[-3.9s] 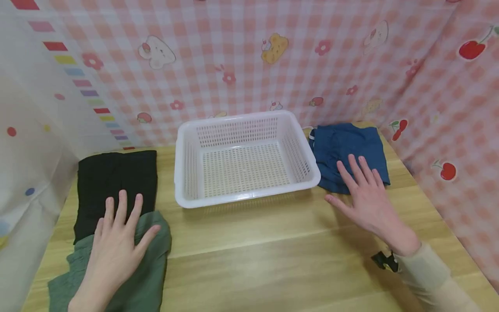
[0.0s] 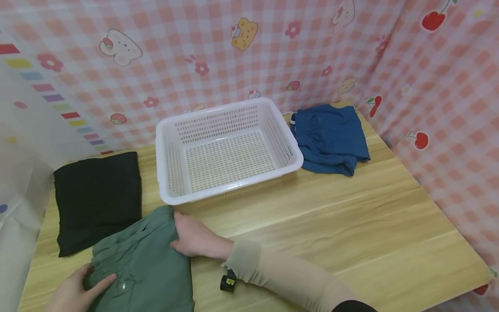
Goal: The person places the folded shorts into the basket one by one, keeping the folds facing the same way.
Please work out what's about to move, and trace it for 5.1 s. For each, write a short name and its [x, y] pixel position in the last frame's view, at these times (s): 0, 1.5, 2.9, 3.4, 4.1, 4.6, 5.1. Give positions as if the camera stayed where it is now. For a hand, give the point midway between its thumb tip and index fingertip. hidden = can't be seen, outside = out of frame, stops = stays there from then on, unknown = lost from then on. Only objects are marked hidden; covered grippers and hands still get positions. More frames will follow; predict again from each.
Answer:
green folded shorts: [144, 270] [211, 257] [238, 242] [239, 243] [241, 231] [232, 210] [231, 202]
right hand: [175, 225] [226, 209] [253, 202] [255, 209] [260, 204] [258, 183] [260, 178]

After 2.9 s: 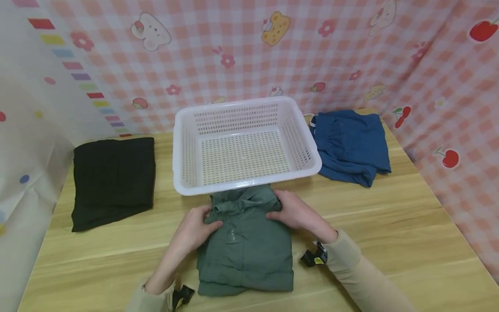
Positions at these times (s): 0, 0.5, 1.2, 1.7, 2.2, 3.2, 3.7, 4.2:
green folded shorts: [246, 240] [247, 241] [250, 231] [244, 208] [244, 200] [227, 167] [223, 142] [221, 119]
left hand: [220, 213] [223, 218] [223, 213] [213, 197] [208, 193] [184, 162] [180, 137] [179, 116]
right hand: [264, 202] [266, 209] [273, 205] [273, 184] [276, 179] [258, 141] [253, 115] [247, 95]

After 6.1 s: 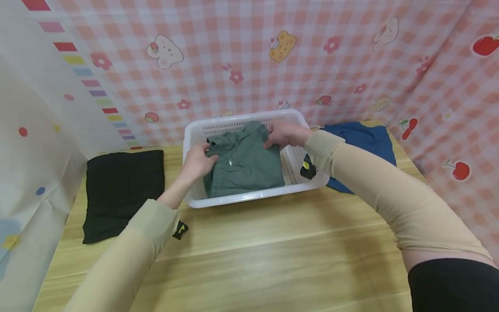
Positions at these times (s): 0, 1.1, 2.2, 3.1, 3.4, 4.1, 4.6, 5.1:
left hand: [214, 149] [223, 168] [225, 162] [211, 169] [204, 178] [172, 195] [153, 204] [126, 213]
right hand: [265, 146] [263, 149] [263, 149] [243, 163] [238, 173] [222, 191] [200, 202] [162, 226]

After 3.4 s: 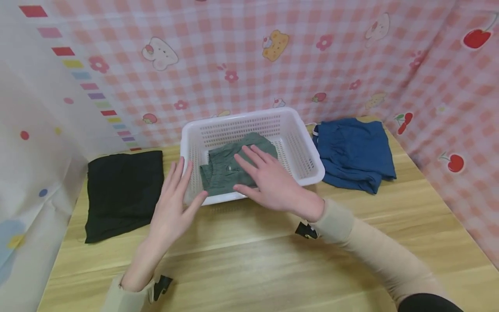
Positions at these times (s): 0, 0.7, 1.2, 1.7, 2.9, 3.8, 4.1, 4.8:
left hand: [201, 177] [170, 194] [152, 202] [126, 211] [96, 205] [95, 193] [99, 193] [105, 204]
right hand: [235, 170] [219, 189] [198, 200] [161, 223] [143, 212] [155, 190] stops

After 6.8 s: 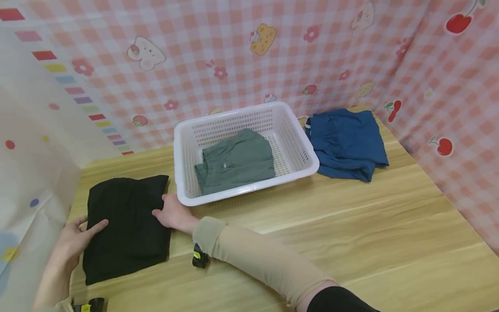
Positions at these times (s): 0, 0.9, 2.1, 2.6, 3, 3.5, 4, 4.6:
black folded shorts: [128, 227] [141, 245] [179, 258] [198, 258] [206, 258] [214, 254] [223, 249] [229, 233]
left hand: [109, 215] [124, 232] [158, 239] [175, 238] [181, 237] [185, 237] [192, 235] [195, 226]
right hand: [160, 202] [173, 221] [206, 236] [222, 230] [231, 230] [240, 227] [249, 224] [254, 213]

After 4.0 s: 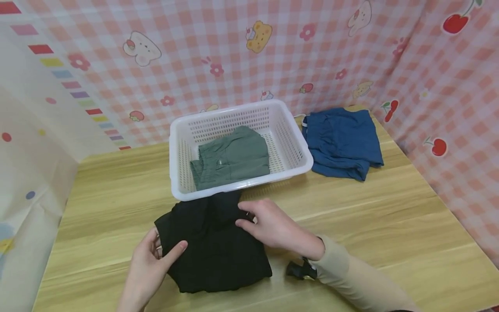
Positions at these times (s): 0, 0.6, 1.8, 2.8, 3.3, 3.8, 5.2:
black folded shorts: [215, 244] [221, 229] [229, 179] [220, 137] [222, 130] [222, 134] [229, 157]
left hand: [185, 230] [188, 222] [194, 178] [185, 136] [187, 126] [193, 128] [201, 149]
right hand: [242, 220] [247, 209] [262, 163] [247, 120] [245, 116] [246, 121] [252, 137]

